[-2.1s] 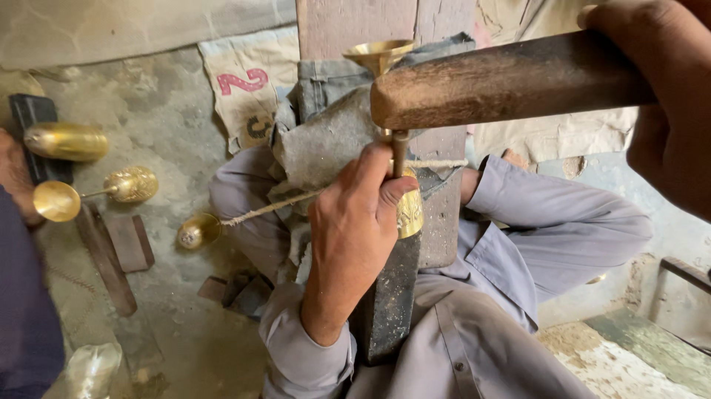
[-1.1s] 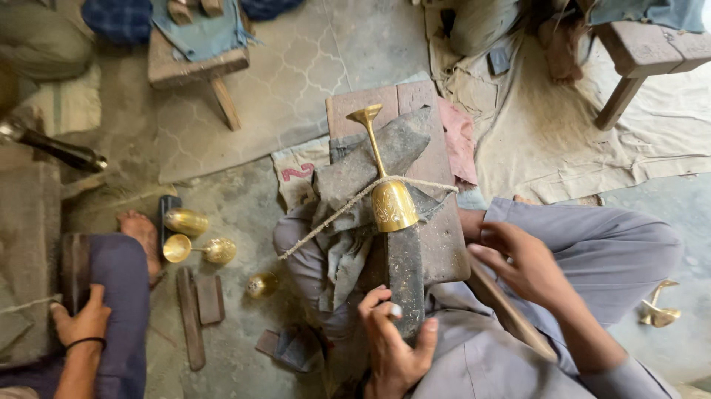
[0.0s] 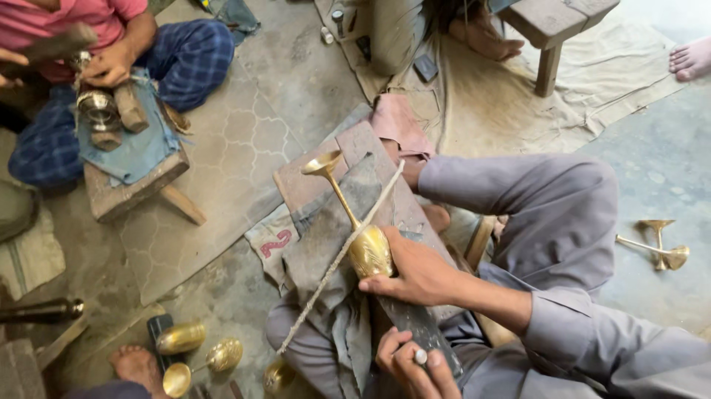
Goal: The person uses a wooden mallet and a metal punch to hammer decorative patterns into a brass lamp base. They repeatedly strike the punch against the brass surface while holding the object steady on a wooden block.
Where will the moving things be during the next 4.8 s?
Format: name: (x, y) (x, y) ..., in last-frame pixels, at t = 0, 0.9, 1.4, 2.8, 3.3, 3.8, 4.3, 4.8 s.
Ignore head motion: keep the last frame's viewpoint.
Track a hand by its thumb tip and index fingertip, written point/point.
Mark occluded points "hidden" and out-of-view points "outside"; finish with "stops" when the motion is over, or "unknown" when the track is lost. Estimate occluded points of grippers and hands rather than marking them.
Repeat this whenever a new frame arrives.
wooden mallet: (494, 328) (490, 290) (482, 279) (469, 151) (472, 100) (469, 153) (468, 119) (449, 142)
metal punch: (419, 359) (275, 333) hidden (360, 228) (381, 209) (381, 208) (356, 212) (370, 233)
engraved brass goblet-shaped lamp base: (364, 238) (382, 232) stops
left hand: (433, 353)/(417, 347) (280, 316)/(282, 320) (279, 319)/(281, 325) (379, 233)/(360, 219) (389, 226)/(374, 198) (389, 225)/(375, 194) (369, 219)/(358, 196) (378, 242)/(369, 224)
right hand: (366, 286)/(376, 231) (477, 304)/(473, 268) (474, 295)/(468, 282) (488, 190)/(484, 153) (463, 164)/(459, 134) (486, 162)/(467, 139) (480, 155)/(481, 127) (455, 147)/(451, 127)

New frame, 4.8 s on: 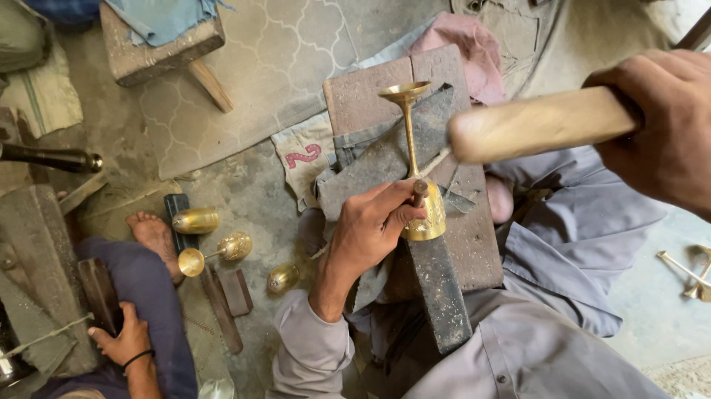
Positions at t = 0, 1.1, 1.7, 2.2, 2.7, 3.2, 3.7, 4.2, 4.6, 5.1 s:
wooden mallet: (578, 116) (552, 100) (581, 164) (546, 112) (506, 104) (505, 144) (504, 113) (512, 148) (525, 112) (577, 115)
metal punch: (418, 196) (416, 199) (392, 181) (432, 181) (430, 178) (428, 189) (435, 184) (434, 190) (436, 183) (443, 181)
left hand: (424, 210)/(420, 185) (426, 211)/(424, 190) (414, 192)/(406, 178) (444, 192)/(439, 171) (443, 193)/(438, 177) (449, 194)/(441, 184) (447, 196)/(443, 177) (453, 199)/(451, 181) (447, 198)/(446, 176) (455, 198)/(453, 173)
right hand: (572, 120)/(586, 91) (530, 151)/(545, 116) (562, 170)/(579, 130) (566, 183)/(565, 112) (529, 147)/(527, 114) (537, 155)/(524, 116) (531, 159)/(530, 112) (535, 165)/(536, 114) (544, 161)/(548, 125) (591, 155)/(594, 96)

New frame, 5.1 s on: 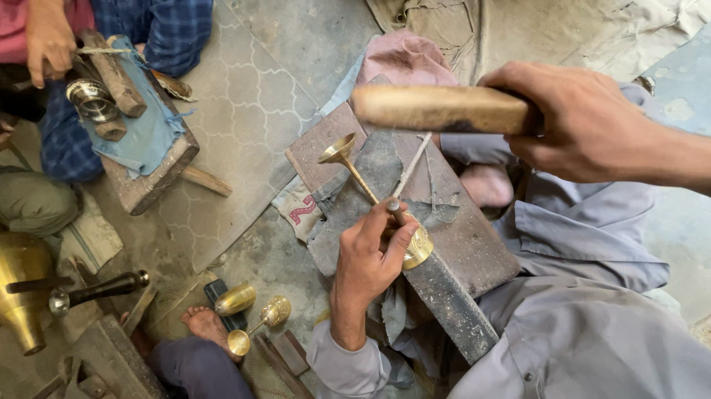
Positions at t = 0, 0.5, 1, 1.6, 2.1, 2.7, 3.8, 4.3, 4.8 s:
wooden mallet: (483, 111) (515, 119) (492, 116) (501, 122) (503, 105) (461, 125) (431, 102) (421, 111) (421, 96)
metal punch: (397, 213) (394, 219) (390, 217) (392, 224) (388, 222) (380, 224) (374, 220) (370, 222) (379, 219)
left hand: (414, 223)/(403, 202) (410, 222)/(398, 211) (407, 227)/(394, 207) (409, 230)/(396, 207) (407, 230)/(394, 213) (400, 233)/(388, 212) (394, 231)/(384, 209) (391, 231)/(379, 209) (398, 231)/(383, 221)
right hand: (513, 140)/(489, 90) (514, 135)/(475, 104) (501, 136)/(473, 93) (519, 122)/(476, 91) (505, 115)/(458, 101) (492, 130)/(473, 95) (472, 110)/(437, 87) (471, 107)/(433, 95) (457, 102)/(430, 67)

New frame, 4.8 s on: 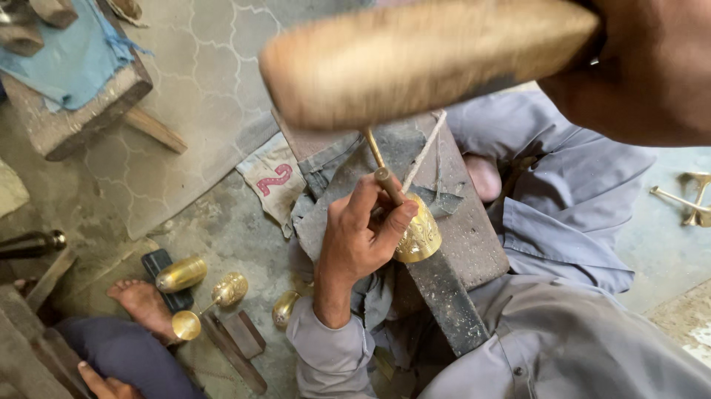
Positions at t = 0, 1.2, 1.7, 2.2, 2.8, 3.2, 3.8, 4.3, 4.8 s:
wooden mallet: (489, 47) (512, 94) (450, 129) (354, 108) (573, 72) (588, 65) (573, 64) (568, 25) (573, 60)
metal punch: (391, 188) (390, 183) (376, 193) (342, 246) (406, 197) (396, 187) (399, 187) (405, 187) (409, 187)
left hand: (412, 205)/(394, 191) (412, 202)/(406, 181) (387, 201)/(383, 185) (369, 242)/(347, 227) (433, 198)/(406, 179) (423, 190)/(407, 185) (425, 192)/(406, 179) (430, 194)/(413, 173) (432, 198)/(414, 177)
right hand: (530, 63)/(514, 9) (514, 99)/(491, 69) (464, 122)/(446, 95) (372, 138)/(376, 91) (600, 91)/(566, 10) (608, 86)/(537, 19) (642, 59)/(545, 20) (647, 71)/outside (641, 75)/(575, 3)

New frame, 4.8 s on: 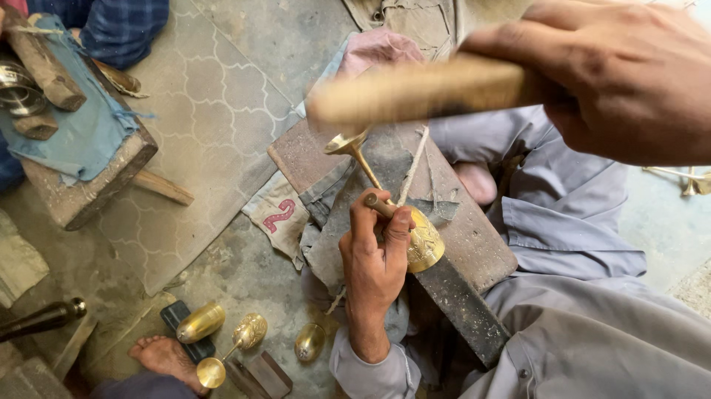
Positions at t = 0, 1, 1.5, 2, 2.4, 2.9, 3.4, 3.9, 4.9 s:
wooden mallet: (489, 84) (492, 116) (474, 127) (478, 90) (469, 65) (456, 106) (480, 125) (488, 132) (599, 88)
metal punch: (383, 207) (382, 220) (383, 222) (382, 223) (382, 225) (382, 228) (384, 230) (386, 228) (424, 223)
left hand: (404, 213)/(387, 198) (403, 220)/(391, 213) (404, 223)/(393, 211) (404, 224)/(390, 208) (405, 227)/(389, 209) (404, 227)/(389, 210) (406, 230)/(394, 219) (407, 227)/(397, 212) (443, 235)/(437, 210)
right hand: (542, 87)/(477, 44) (536, 88)/(459, 70) (516, 92)/(454, 90) (529, 101)/(481, 64) (538, 112)/(495, 69) (502, 109)/(448, 81) (513, 105)/(460, 94) (531, 128)/(490, 97) (560, 175)/(556, 134)

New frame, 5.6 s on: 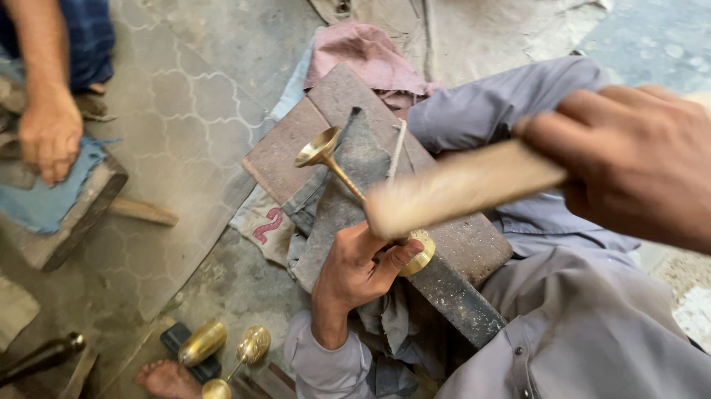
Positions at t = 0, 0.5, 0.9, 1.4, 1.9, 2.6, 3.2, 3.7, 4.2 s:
wooden mallet: (528, 164) (557, 141) (515, 102) (386, 137) (377, 158) (387, 149) (391, 156) (401, 151) (432, 146)
metal punch: (394, 241) (326, 275) (348, 251) (351, 248) (359, 239) (362, 224) (366, 227) (371, 221) (387, 220)
left hand: (423, 249)/(416, 226) (340, 271)/(317, 263) (370, 246)/(342, 244) (377, 239)/(351, 242) (384, 227)/(358, 237) (388, 217)/(359, 224) (389, 215)/(369, 228) (394, 216)/(376, 230) (398, 212)/(379, 219)
right hand: (549, 164)/(533, 130) (559, 190)/(568, 144) (547, 151)/(531, 92) (397, 138)/(355, 127) (424, 117)/(384, 115) (492, 99)/(454, 99) (504, 101)/(467, 92) (506, 103)/(471, 89) (515, 107)/(482, 89)

